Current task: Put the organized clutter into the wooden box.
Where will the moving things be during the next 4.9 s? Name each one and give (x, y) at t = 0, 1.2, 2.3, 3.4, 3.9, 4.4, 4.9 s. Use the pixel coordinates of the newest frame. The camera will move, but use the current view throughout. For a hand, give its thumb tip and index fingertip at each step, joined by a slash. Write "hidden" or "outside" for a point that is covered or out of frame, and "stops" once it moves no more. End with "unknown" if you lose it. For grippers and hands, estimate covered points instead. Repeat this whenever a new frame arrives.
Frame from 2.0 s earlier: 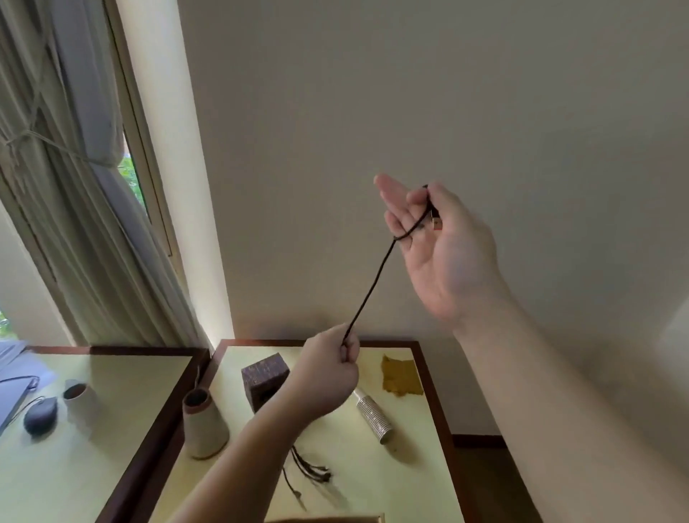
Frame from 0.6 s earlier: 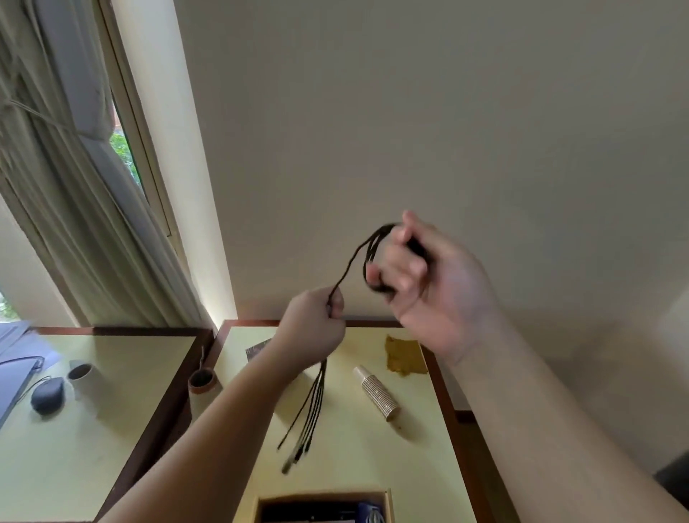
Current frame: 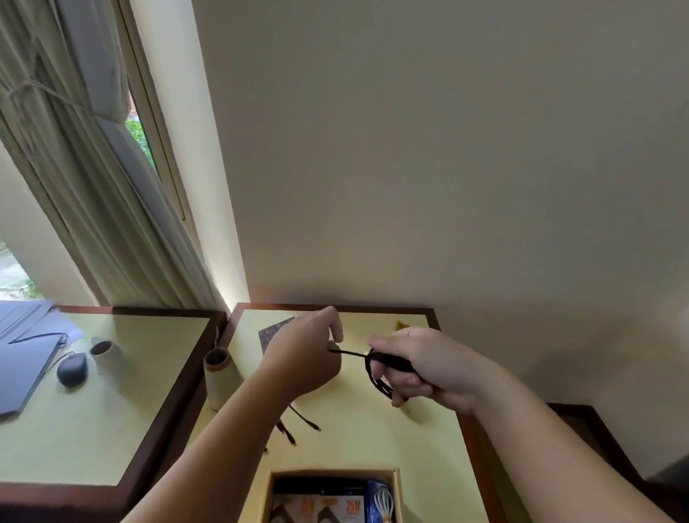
black multi-head charging cable: (379, 362) (368, 400) outside outside outside outside outside
stack of paper cups: (387, 379) (387, 379) (387, 379) (386, 373) (369, 379) (344, 516) (326, 520)
left hand: (326, 345)/(335, 341) (294, 347)/(314, 361) (304, 472)/(309, 482) outside/(320, 500) (321, 522)/(320, 502) outside outside/(290, 516)
right hand: (368, 334)/(374, 373) (369, 360)/(358, 406) (330, 475)/(325, 496) (392, 395)/(401, 372) (370, 399)/(377, 384) (364, 513)/(350, 469) (340, 517)/(341, 477)

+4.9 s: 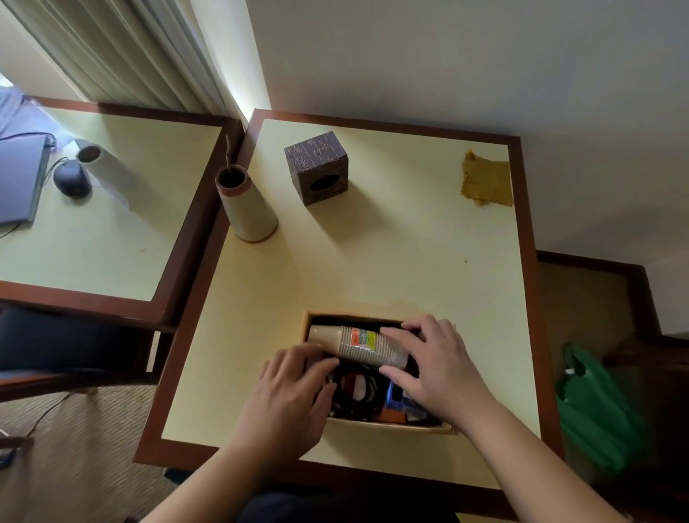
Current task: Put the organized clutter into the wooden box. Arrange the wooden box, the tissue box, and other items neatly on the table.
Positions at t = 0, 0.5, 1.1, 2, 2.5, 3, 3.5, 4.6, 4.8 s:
black multi-head charging cable: (354, 391) (376, 132) stops
stack of paper cups: (361, 345) (385, 106) stops
open wooden box: (376, 373) (377, 370) (439, 161) (397, 117) (396, 127) stops
dark brown tissue box: (317, 168) (317, 168) (317, 168) (317, 168) (317, 168) (319, 193) (319, 203) (307, 141) (311, 131)
left hand: (332, 387)/(332, 360) (321, 324)/(317, 334) (402, 127)/(377, 138) (372, 94)/(345, 97) (308, 176)/(290, 186) (295, 176)/(296, 188) (291, 204)/(293, 196) (294, 180)/(290, 142) (295, 169)/(293, 132)
right hand: (386, 365)/(388, 326) (443, 343)/(433, 358) (506, 141)/(496, 163) (456, 109)/(457, 112) (343, 175)/(356, 170) (340, 176)/(343, 185) (345, 203)/(342, 186) (318, 166)/(314, 135) (316, 155)/(316, 125)

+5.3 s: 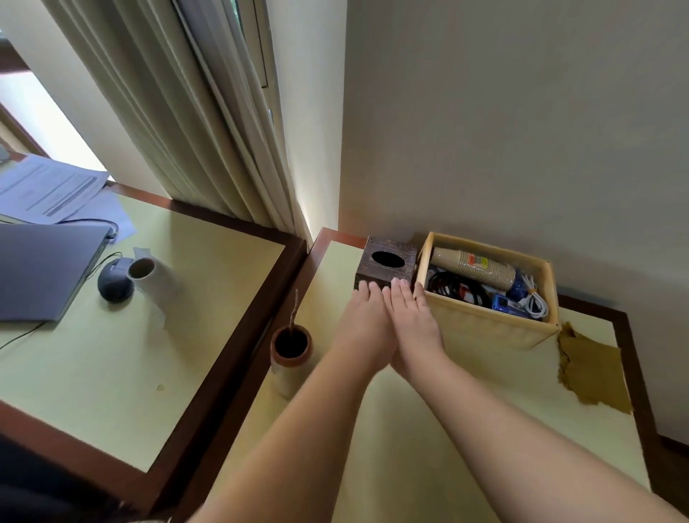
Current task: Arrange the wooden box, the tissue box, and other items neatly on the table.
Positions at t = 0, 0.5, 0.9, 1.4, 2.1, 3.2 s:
open wooden box: (488, 289) (488, 289) (488, 289) (488, 289) (488, 289) (470, 279)
ceramic vase with twig: (292, 361) (292, 361) (307, 317) (333, 249) (341, 236) (341, 236)
left hand: (385, 317)/(378, 282) (317, 394)/(258, 361) (315, 323)/(290, 300) (338, 247)/(321, 235) (381, 300)/(371, 260) (385, 296)/(367, 257)
right hand: (384, 324)/(388, 281) (365, 438)/(374, 380) (386, 439)/(392, 378) (383, 433)/(391, 375) (464, 353)/(474, 322) (524, 303)/(542, 287)

